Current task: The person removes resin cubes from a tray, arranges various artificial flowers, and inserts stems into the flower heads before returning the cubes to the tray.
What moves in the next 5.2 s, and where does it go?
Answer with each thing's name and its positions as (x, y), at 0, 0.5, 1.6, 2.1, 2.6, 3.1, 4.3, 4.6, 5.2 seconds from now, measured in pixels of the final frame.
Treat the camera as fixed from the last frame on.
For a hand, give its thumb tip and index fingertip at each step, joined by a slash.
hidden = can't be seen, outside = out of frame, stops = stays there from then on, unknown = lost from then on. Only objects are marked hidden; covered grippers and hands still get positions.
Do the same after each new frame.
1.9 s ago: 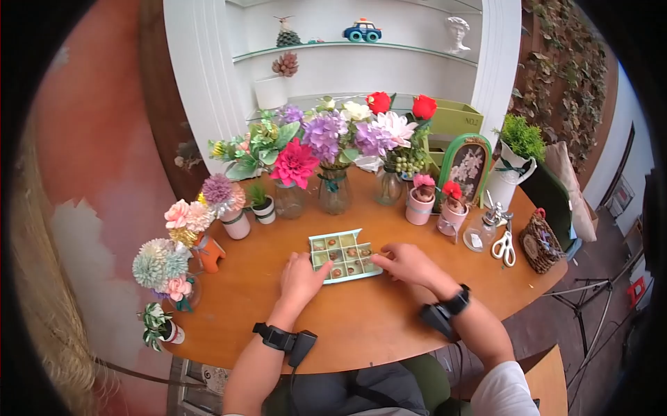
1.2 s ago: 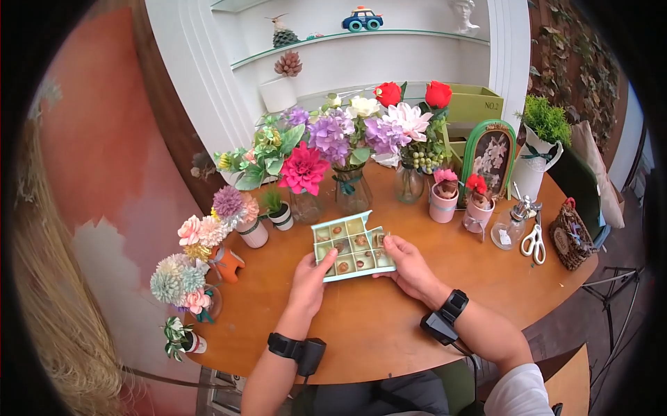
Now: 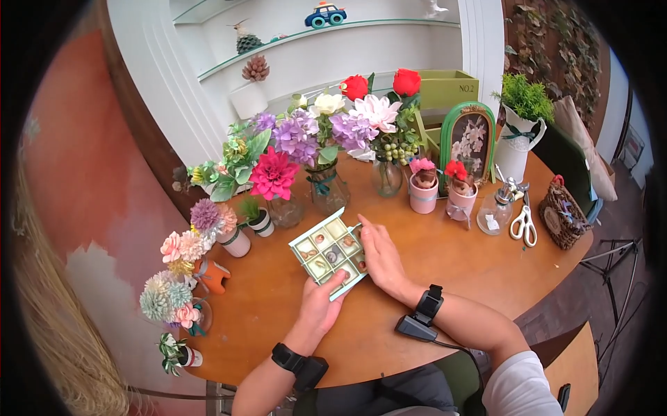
mint green silicone tray: (331, 254) (328, 252) (295, 244) (320, 256) (315, 258) (316, 257) (288, 253) (291, 252) (301, 247)
amber resin cube: (347, 274) (343, 273) (306, 260) (334, 276) (333, 279) (324, 276) (300, 262) (301, 263) (315, 261)
resin cube with dark shell: hidden hidden hidden (319, 287) (316, 293) (308, 286) (289, 273) (291, 273) (306, 275)
resin cube with orange shell: (349, 242) (346, 239) (305, 233) (336, 244) (332, 244) (328, 244) (293, 240) (295, 241) (306, 234)
resin cube with gray shell: (332, 256) (330, 254) (292, 245) (321, 258) (316, 260) (311, 255) (283, 252) (285, 252) (297, 250)
amber resin cube: (318, 266) (315, 265) (278, 255) (305, 267) (301, 271) (295, 265) hidden hidden (288, 262)
amber resin cube: (337, 228) (332, 225) (293, 222) (325, 229) (317, 229) (317, 230) (280, 236) (283, 237) (291, 226)
resin cube with red shell: (320, 239) (316, 236) (279, 230) (309, 240) (301, 241) (301, 239) (270, 246) (272, 245) (281, 238)
amber resin cube: (305, 251) (303, 250) (267, 240) (294, 252) (286, 256) (285, 250) (260, 256) (263, 256) (272, 254)
left hand: (343, 272)/(341, 253) (340, 271)/(336, 249) (301, 258)/(295, 242) (320, 273)/(328, 249) (315, 287)/(324, 250) (305, 278)/(318, 246) (288, 265)/(290, 243) (290, 266)/(291, 244) (303, 268)/(301, 245)
right hand: (366, 230)/(361, 219) (342, 249)/(357, 222) (359, 263)/(356, 243) (350, 255)/(351, 232) (340, 263)/(349, 233) (358, 235)/(341, 243) (337, 297)/(334, 258) (355, 267)/(355, 251) (350, 249)/(354, 223)

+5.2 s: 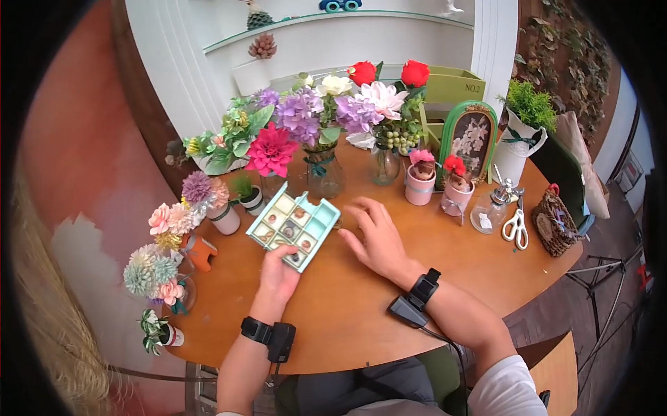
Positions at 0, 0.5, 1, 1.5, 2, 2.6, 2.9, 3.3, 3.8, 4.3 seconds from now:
mint green silicone tray: (293, 228) (316, 228) (299, 221) (275, 223) (314, 226) (308, 223) (297, 222) (304, 223) (315, 245) (317, 250)
amber resin cube: (305, 243) (338, 242) (337, 241) (331, 244) hidden hidden hidden hidden hidden hidden
resin cube with dark shell: (296, 257) (333, 257) (311, 250) (288, 245) (327, 257) (332, 256) (364, 220) (347, 236) stops
resin cube with orange shell: (299, 214) (322, 214) (305, 206) (278, 211) (320, 213) (311, 209) (298, 208) (307, 208) (332, 231) (342, 242)
resin cube with gray shell: (289, 231) (316, 234) (298, 226) (273, 225) (315, 232) (308, 227) (296, 225) (303, 228) (318, 245) (319, 254)
amber resin cube: (278, 242) (308, 250) (290, 241) hidden hidden hidden hidden hidden (304, 255) hidden
amber resin cube: (285, 205) (302, 208) (287, 199) (262, 210) (303, 206) (292, 208) (281, 207) (288, 204) (318, 217) (328, 223)
resin cube with red shell: (273, 217) (295, 226) (279, 216) (256, 222) (295, 223) (288, 224) (277, 223) (282, 222) (304, 228) (309, 234)
amber resin cube: (263, 233) (289, 245) (273, 234) (250, 237) (288, 240) (285, 242) (275, 239) (279, 239) (290, 241) (292, 246)
left hand: (293, 249)/(293, 226) (323, 249)/(319, 229) (300, 235)/(297, 221) (277, 232)/(276, 225) (314, 241)/(313, 230) (306, 237)/(309, 227) (295, 234)/(299, 225) (298, 237)/(298, 222) (312, 254)/(314, 229) (306, 262)/(317, 233)
right hand: (343, 233)/(350, 206) (330, 261)/(336, 224) (332, 256)/(331, 231) (346, 251)/(336, 238) (328, 273)/(327, 245) (334, 264)/(328, 243) (371, 226)/(365, 209) (361, 231)/(354, 216) (338, 252)/(339, 225) (335, 257)/(343, 226)

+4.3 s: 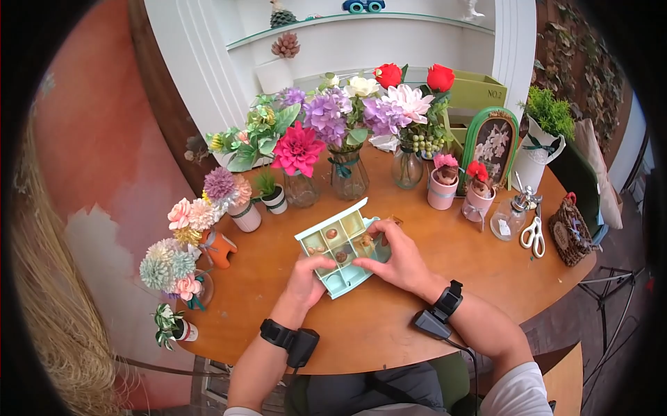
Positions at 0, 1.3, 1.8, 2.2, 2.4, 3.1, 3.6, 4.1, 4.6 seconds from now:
mint green silicone tray: (340, 251) (348, 241) (347, 241) (301, 223) (307, 225) (308, 221) (359, 239) (349, 234) (320, 229)
resin cube with gray shell: (342, 255) (354, 240) (371, 238) (390, 217) (382, 216) hidden hidden hidden hidden
amber resin cube: hidden (336, 248) hidden hidden hidden hidden (345, 245) (370, 241) (364, 248)
amber resin cube: (352, 224) (357, 213) (358, 213) (291, 204) (299, 206) (298, 199) (362, 213) (358, 206) (319, 206)
resin cube with red shell: (332, 234) (341, 222) (340, 220) (280, 214) (287, 215) (288, 211) (348, 219) (340, 212) (302, 211)
amber resin cube: (315, 245) (325, 233) (323, 230) (270, 226) (276, 227) (278, 223) (334, 227) (322, 219) (286, 218)
left hand: (329, 263)/(340, 234) (343, 249)/(343, 232) (339, 247)/(340, 230) (284, 228)/(284, 218) (287, 229)/(292, 221) (294, 228)/(293, 216) (345, 244)/(342, 231) (317, 232)/(329, 222) (283, 226)/(293, 221)
right hand: (358, 259)/(368, 228) (357, 257)/(360, 223) (359, 255)/(369, 227) (382, 227)/(391, 205) (378, 229)/(383, 202) (374, 240)/(373, 211) (345, 269)/(348, 230) (356, 253)/(373, 227) (364, 257)/(365, 233)

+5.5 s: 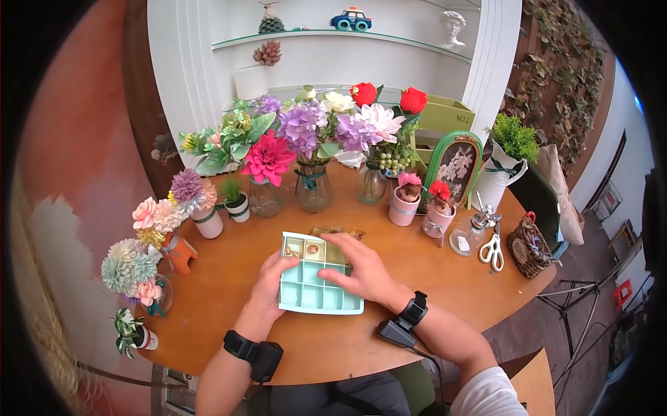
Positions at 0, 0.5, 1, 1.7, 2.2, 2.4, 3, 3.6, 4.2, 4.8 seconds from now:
mint green silicone tray: (320, 276) (317, 276) (298, 257) (322, 280) (316, 277) (294, 253) (304, 252) (344, 275) (334, 288) (342, 288)
amber resin cube: (335, 252) (340, 248) (347, 238) hidden hidden hidden hidden hidden hidden hidden
resin cube with red shell: (314, 250) (311, 250) (280, 236) (320, 255) (341, 244) (369, 219) hidden hidden hidden hidden
amber resin cube: (294, 248) (292, 247) (263, 237) (299, 249) (292, 247) (259, 233) (269, 233) (313, 253) (304, 266) (308, 267)
left hand: (295, 259)/(307, 247) (288, 255)/(303, 249) (268, 241)/(279, 234) (304, 255)/(311, 246) (297, 251)/(303, 247) (267, 237)/(276, 235) (271, 237)/(279, 230) (304, 252)/(314, 242) (331, 266)/(312, 251) (326, 266)/(321, 258)
right hand: (322, 272)/(325, 236) (326, 259)/(334, 238) (339, 246)/(347, 225) (320, 277)/(323, 239) (328, 259)/(337, 234) (359, 227)/(374, 208) (364, 215)/(360, 217) (355, 254)/(347, 252) (340, 285)/(346, 274) (348, 266)/(343, 265)

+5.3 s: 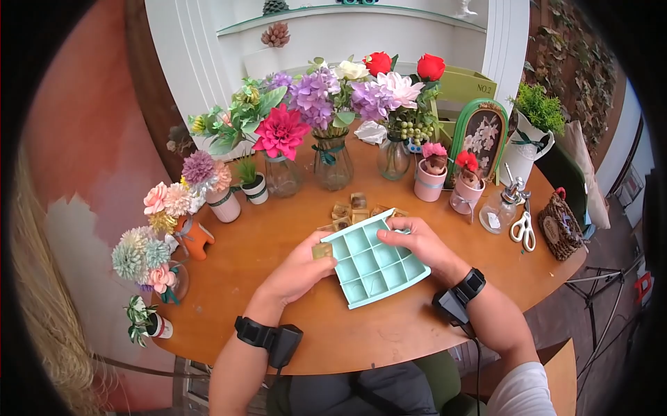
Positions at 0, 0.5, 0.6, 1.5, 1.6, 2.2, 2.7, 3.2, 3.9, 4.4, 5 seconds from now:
mint green silicone tray: (373, 259) (400, 204) (397, 209) (361, 250) (369, 239) (399, 237) (520, 274) (514, 275) (506, 280) stops
amber resin cube: (322, 251) (292, 234) (307, 224) hidden hidden (314, 218) stops
purple hydrangea stem: (372, 100) (372, 100) (372, 100) (372, 100) (372, 100) (372, 100) (372, 100) (372, 100) (372, 100) (374, 67) (402, 61)
white rose spray: (351, 71) (351, 71) (351, 71) (351, 71) (351, 71) (351, 71) (351, 71) (351, 71) (351, 71) (336, 75) (352, 86)
left hand: (338, 257)/(340, 236) (302, 237)/(285, 223) (307, 232)/(290, 218) (333, 233)/(334, 228) (324, 227)/(327, 226) (292, 217)/(296, 219) (305, 224)/(308, 223) (307, 225)/(309, 226) (305, 223)/(304, 223) (307, 225)/(305, 224) (310, 228)/(306, 224)
right hand: (378, 232)/(378, 241) (421, 185)/(414, 197) (414, 191)/(410, 205) (377, 225)/(376, 235) (386, 215)/(381, 225) (423, 209)/(416, 223) (545, 251)/(531, 257) (520, 252)/(523, 249) (380, 131)/(382, 89) (392, 56)/(401, 56) (421, 54)/(429, 49)

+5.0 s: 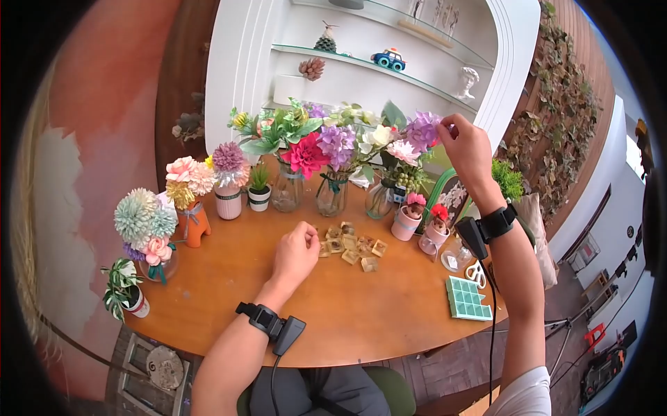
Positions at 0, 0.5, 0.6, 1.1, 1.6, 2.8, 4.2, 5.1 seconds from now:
purple hydrangea stem: (423, 130) (449, 112) (448, 112) (499, 132) (429, 217) (358, 242) (362, 233) (362, 233)
green berry sprig: (409, 176) (409, 176) (409, 176) hidden hidden (412, 178) (415, 192) (406, 228)
pale pink dahlia stem: (403, 152) (403, 152) (403, 152) (403, 152) (403, 152) (403, 152) (412, 224) (410, 250)
white rose spray: (379, 136) (391, 141) (402, 146) (392, 169) stops
left hand: (315, 238)/(312, 234) (318, 239)/(313, 235) (318, 239)/(313, 235) (341, 257)/(328, 240) (386, 297)/(399, 294) (331, 260)/(329, 250) (361, 264)/(363, 257) (326, 259)/(322, 264)
right hand: (438, 129)/(443, 127) (470, 105)/(475, 105) (470, 107)/(475, 108) (528, 140)/(528, 138) (459, 211)/(465, 209) (400, 187)/(423, 166) (416, 187)/(430, 195) (409, 211)/(422, 218)

